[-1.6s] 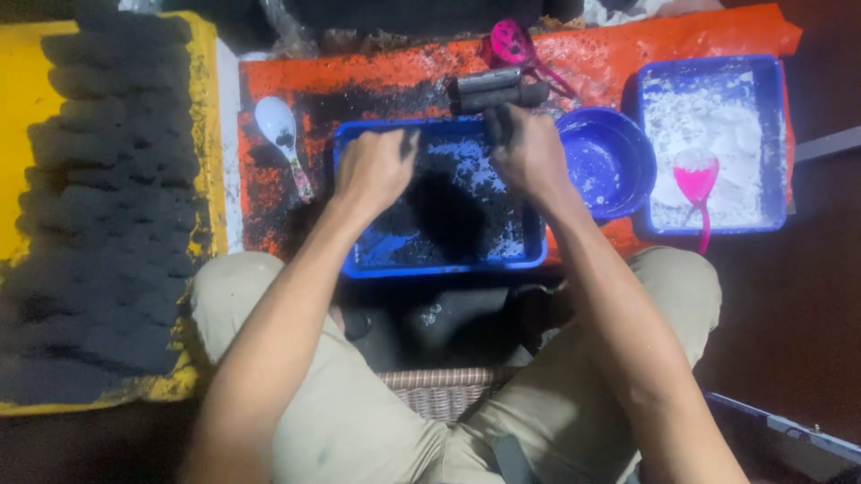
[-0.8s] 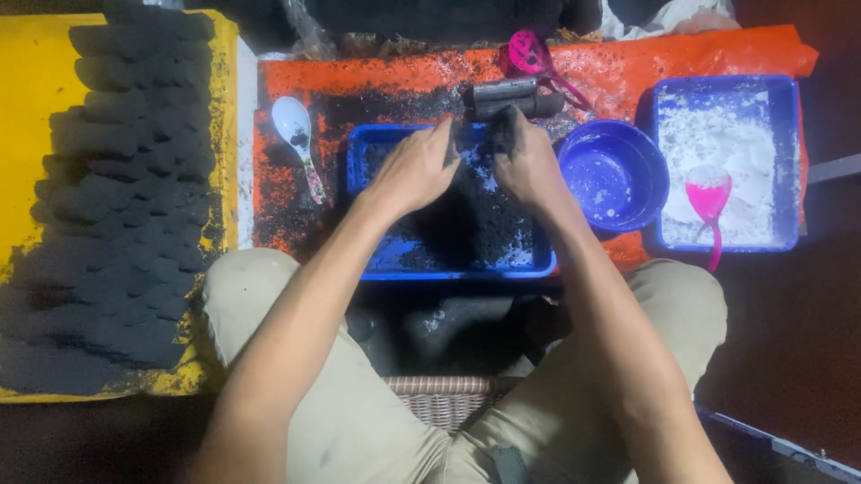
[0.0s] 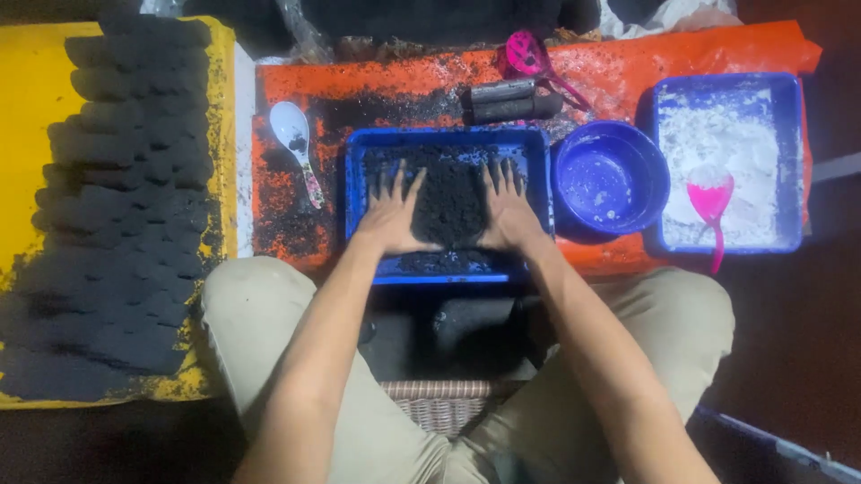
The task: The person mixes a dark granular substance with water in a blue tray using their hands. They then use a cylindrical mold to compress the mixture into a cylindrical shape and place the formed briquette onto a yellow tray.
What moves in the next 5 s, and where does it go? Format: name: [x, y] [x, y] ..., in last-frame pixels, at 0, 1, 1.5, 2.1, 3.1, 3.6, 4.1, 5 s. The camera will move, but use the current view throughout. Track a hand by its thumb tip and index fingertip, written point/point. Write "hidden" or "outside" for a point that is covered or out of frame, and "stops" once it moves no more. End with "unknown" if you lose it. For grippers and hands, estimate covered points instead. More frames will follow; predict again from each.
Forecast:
left hand: [442, 256]/[425, 166] [452, 189]/[440, 197] [430, 184]/[438, 154] [436, 175]/[442, 141] [444, 169]/[445, 156] [444, 183]/[441, 176] [427, 206]/[427, 196] [442, 213]/[442, 194]
right hand: [469, 249]/[481, 162] [473, 207]/[463, 186] [489, 185]/[485, 158] [498, 170]/[494, 142] [495, 170]/[498, 159] [491, 179]/[487, 163] [460, 261]/[467, 184] [465, 252]/[458, 199]

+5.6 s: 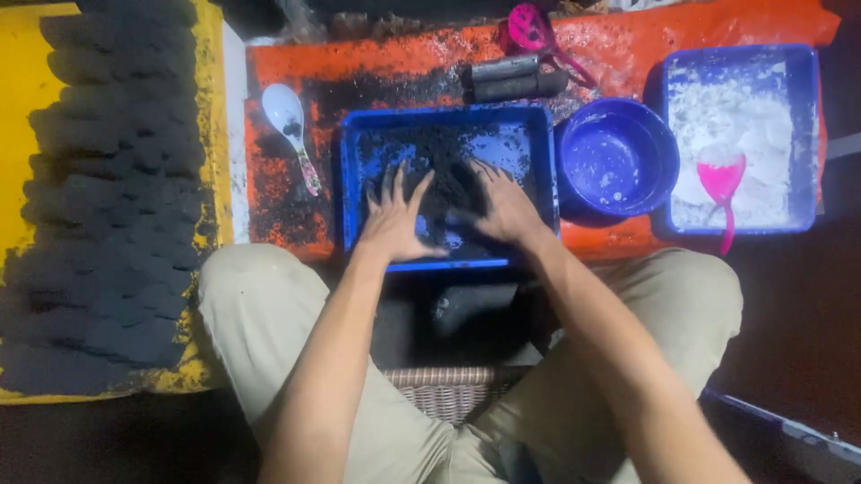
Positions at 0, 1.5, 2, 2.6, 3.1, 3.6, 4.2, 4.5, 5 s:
dark granular mixture: [447, 194] [443, 186] [445, 176] [453, 177] stops
left hand: [446, 259]/[431, 172] [443, 222]/[441, 164] [430, 184]/[425, 176] [419, 155]/[422, 138] [411, 136]/[422, 122] [437, 119]/[428, 107] [435, 127]/[436, 122] [416, 135]/[432, 108] [429, 134]/[430, 132]
right hand: [449, 222]/[463, 164] [454, 219]/[450, 162] [461, 194]/[458, 163] [490, 152]/[492, 124] [488, 132]/[488, 112] [499, 124]/[496, 105] [507, 130]/[504, 105] [491, 126]/[486, 93] [506, 127]/[497, 122]

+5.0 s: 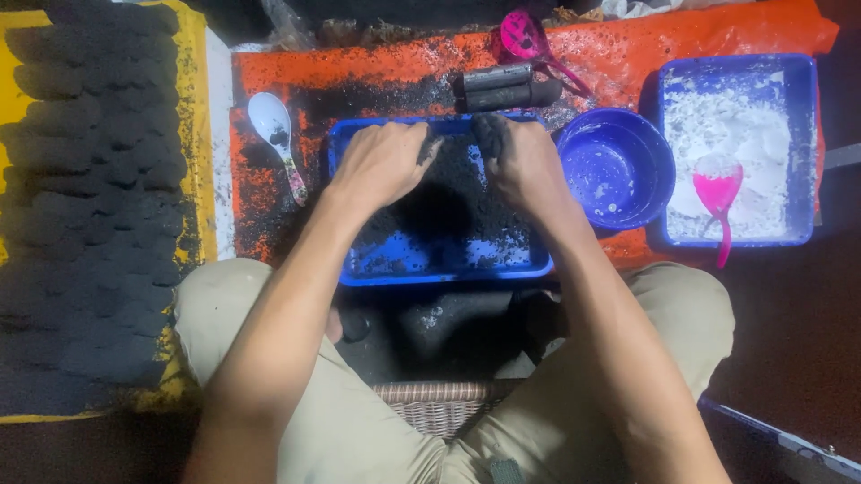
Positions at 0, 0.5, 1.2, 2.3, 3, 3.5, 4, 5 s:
left hand: [419, 159]/[420, 156] [418, 134]/[414, 137] [398, 154]/[386, 117] [448, 211]/[440, 167] [423, 175]/[418, 151] [417, 159]/[421, 134] [431, 160]/[424, 158] [392, 187]/[403, 157]
right hand: [499, 153]/[489, 146] [488, 162]/[489, 166] [414, 204]/[404, 188] [448, 228]/[446, 178] [452, 195]/[450, 150] [470, 166]/[465, 142] [459, 179]/[451, 148] [447, 163]/[456, 177]

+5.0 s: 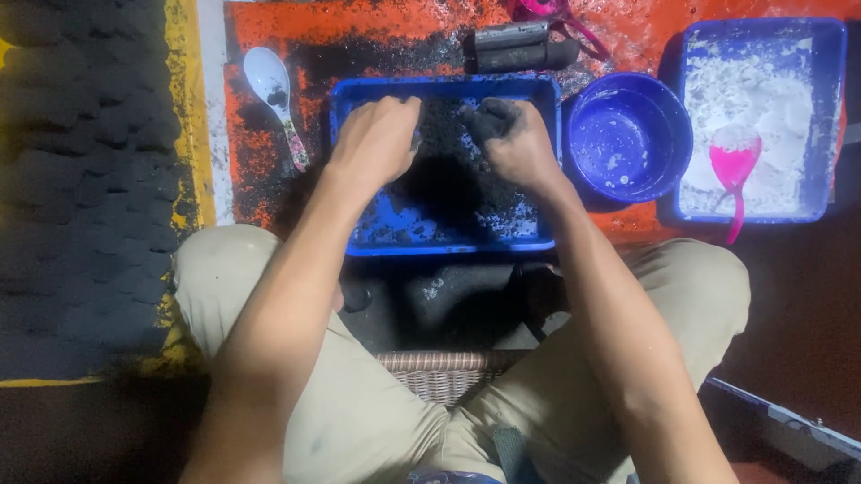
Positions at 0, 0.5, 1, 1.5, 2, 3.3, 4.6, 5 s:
left hand: [401, 151]/[413, 119] [402, 150]/[411, 119] [410, 146]/[407, 121] [408, 134]/[402, 134] [411, 137]/[403, 136] [417, 143]/[415, 140] [449, 182]/[444, 150] [438, 173]/[427, 154]
right hand: [462, 126]/[470, 140] [480, 105]/[469, 106] [472, 121]/[454, 123] [486, 112]/[473, 108] [477, 111]/[487, 141] [474, 128]/[481, 108] [445, 188]/[445, 163] [460, 187]/[463, 160]

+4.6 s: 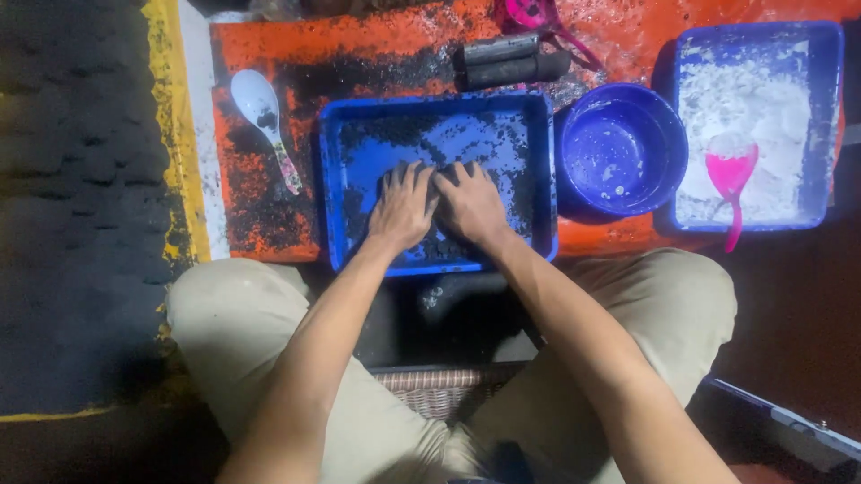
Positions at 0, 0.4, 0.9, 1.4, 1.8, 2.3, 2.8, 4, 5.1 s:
left hand: [438, 200]/[432, 167] [427, 190]/[415, 171] [377, 206]/[366, 196] [417, 176]/[419, 153] [411, 171]/[406, 149] [402, 172]/[396, 160] [403, 173]/[396, 163] [424, 172]/[416, 168] [426, 162]/[418, 160]
right hand: [435, 204]/[434, 180] [450, 204]/[452, 177] [463, 192]/[449, 158] [454, 175]/[451, 159] [450, 173]/[451, 180] [436, 183]/[433, 171] [447, 188]/[427, 170] [464, 165]/[459, 166] [471, 177]/[467, 140]

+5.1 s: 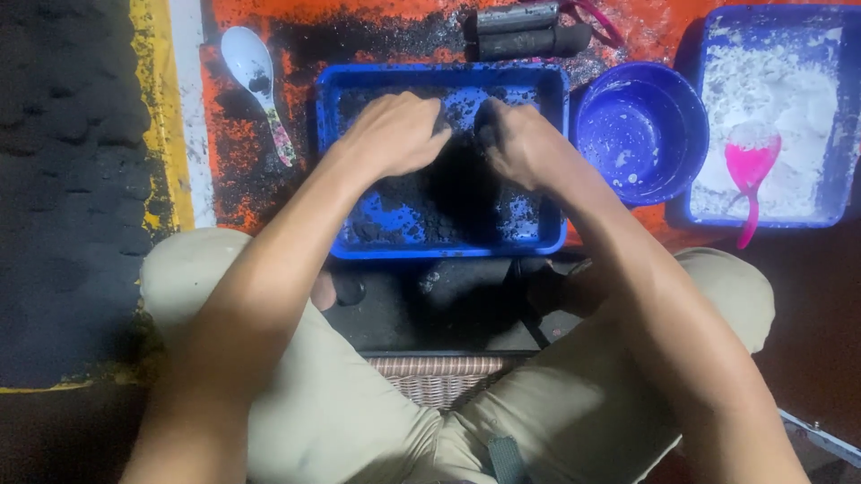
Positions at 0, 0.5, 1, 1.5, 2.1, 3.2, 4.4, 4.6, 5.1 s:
dark granular mixture: [449, 175] [450, 172] [450, 174] [446, 177] [467, 201] [427, 163] [440, 158] [438, 157] [449, 157]
left hand: [437, 135]/[427, 134] [457, 116]/[426, 135] [398, 149]/[431, 103] [462, 125]/[417, 142] [452, 216]/[391, 156] [419, 102]/[419, 129] [450, 156]/[435, 122] [439, 146]/[431, 132] [447, 121]/[440, 122]
right hand: [485, 154]/[481, 114] [494, 124]/[506, 141] [510, 141]/[491, 140] [482, 159]/[485, 104] [508, 246]/[551, 158] [417, 231]/[436, 140] [443, 196]/[448, 123] [438, 183]/[441, 134] [460, 186]/[461, 134]

